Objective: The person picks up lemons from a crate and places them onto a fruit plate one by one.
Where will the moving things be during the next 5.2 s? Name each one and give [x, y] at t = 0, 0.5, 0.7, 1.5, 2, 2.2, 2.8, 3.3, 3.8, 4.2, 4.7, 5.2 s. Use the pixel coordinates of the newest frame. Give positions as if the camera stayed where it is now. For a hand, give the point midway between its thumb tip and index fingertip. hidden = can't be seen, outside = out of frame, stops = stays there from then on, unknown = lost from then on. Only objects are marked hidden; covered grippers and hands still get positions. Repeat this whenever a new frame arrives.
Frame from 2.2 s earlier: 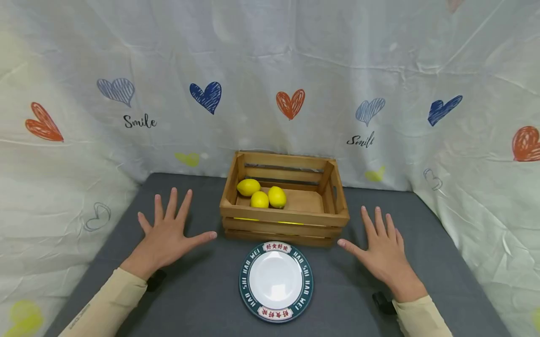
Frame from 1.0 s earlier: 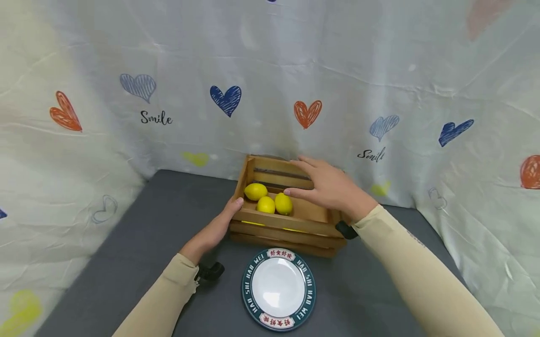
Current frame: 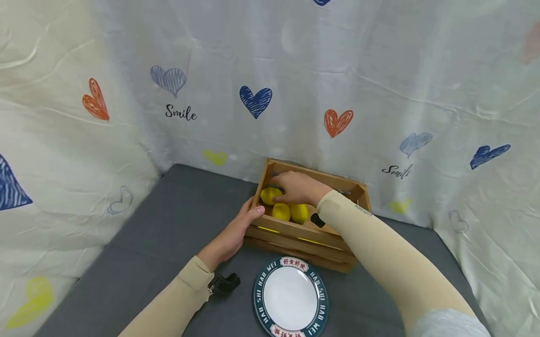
yellow lemon: [270, 196] [268, 195] [269, 196] [282, 194] [312, 201] [322, 209] [318, 251] [299, 268] [293, 272] [292, 275] [291, 275] [294, 270]
right hand: [268, 193] [265, 195] [264, 196] [276, 198] [304, 205] [312, 215] [308, 255] [292, 273] [287, 276] [286, 277] [285, 278] [289, 266]

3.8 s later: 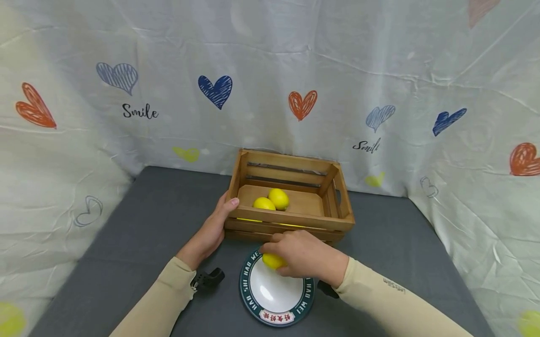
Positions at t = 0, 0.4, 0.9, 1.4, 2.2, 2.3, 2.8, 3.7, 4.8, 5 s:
yellow lemon: [278, 198] [278, 198] [278, 198] [278, 198] [278, 198] [278, 198] [278, 198] [274, 199] [287, 185] [294, 186]
right hand: [268, 264] [268, 266] [267, 267] [268, 255] [273, 187] [273, 186] [272, 189] [269, 204] [282, 190] [288, 190]

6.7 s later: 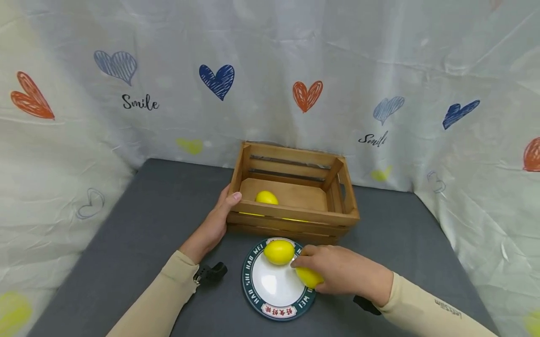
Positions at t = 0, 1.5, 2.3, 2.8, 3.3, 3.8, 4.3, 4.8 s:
yellow lemon: [309, 274] [296, 280] stops
yellow lemon: [267, 198] [267, 198] [267, 198] [267, 198] [267, 198] [262, 200] [266, 195] [289, 183]
right hand: [303, 281] [292, 229] [277, 175] [267, 189] [259, 199] [260, 206] [261, 199] [283, 188]

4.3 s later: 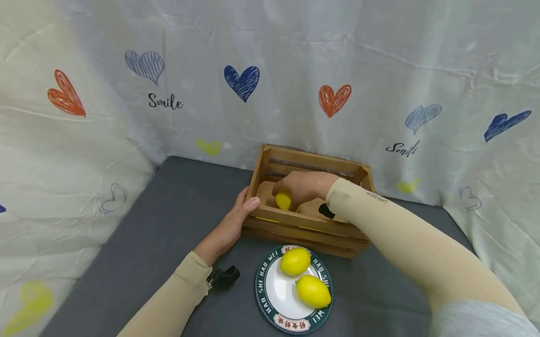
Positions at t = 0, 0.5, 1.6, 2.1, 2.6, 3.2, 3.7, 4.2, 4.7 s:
yellow lemon: [284, 200] [310, 190] [299, 242] [279, 270] [276, 277] [275, 278] [276, 274] stops
right hand: [280, 203] [303, 195] [289, 248] [270, 276] [267, 280] [267, 281] [273, 273] [282, 240] [288, 200]

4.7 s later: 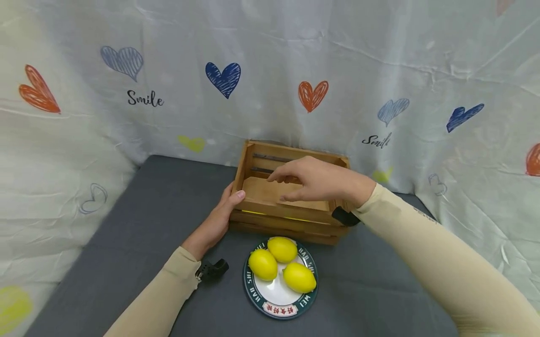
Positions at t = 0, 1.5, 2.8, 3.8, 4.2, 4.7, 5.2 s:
yellow lemon: [254, 213] hidden [255, 197] [296, 188] [306, 197] [293, 253] [275, 298]
right hand: [272, 193] [247, 197] [254, 199] [291, 191] [298, 202] [285, 256] [270, 301]

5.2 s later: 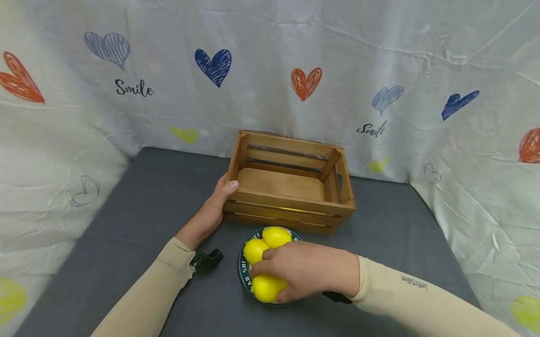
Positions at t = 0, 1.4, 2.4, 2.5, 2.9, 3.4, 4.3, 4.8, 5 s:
right hand: [264, 291] [265, 290] [279, 188] [280, 181] [284, 178] [282, 189] [278, 209] [277, 211] [281, 205]

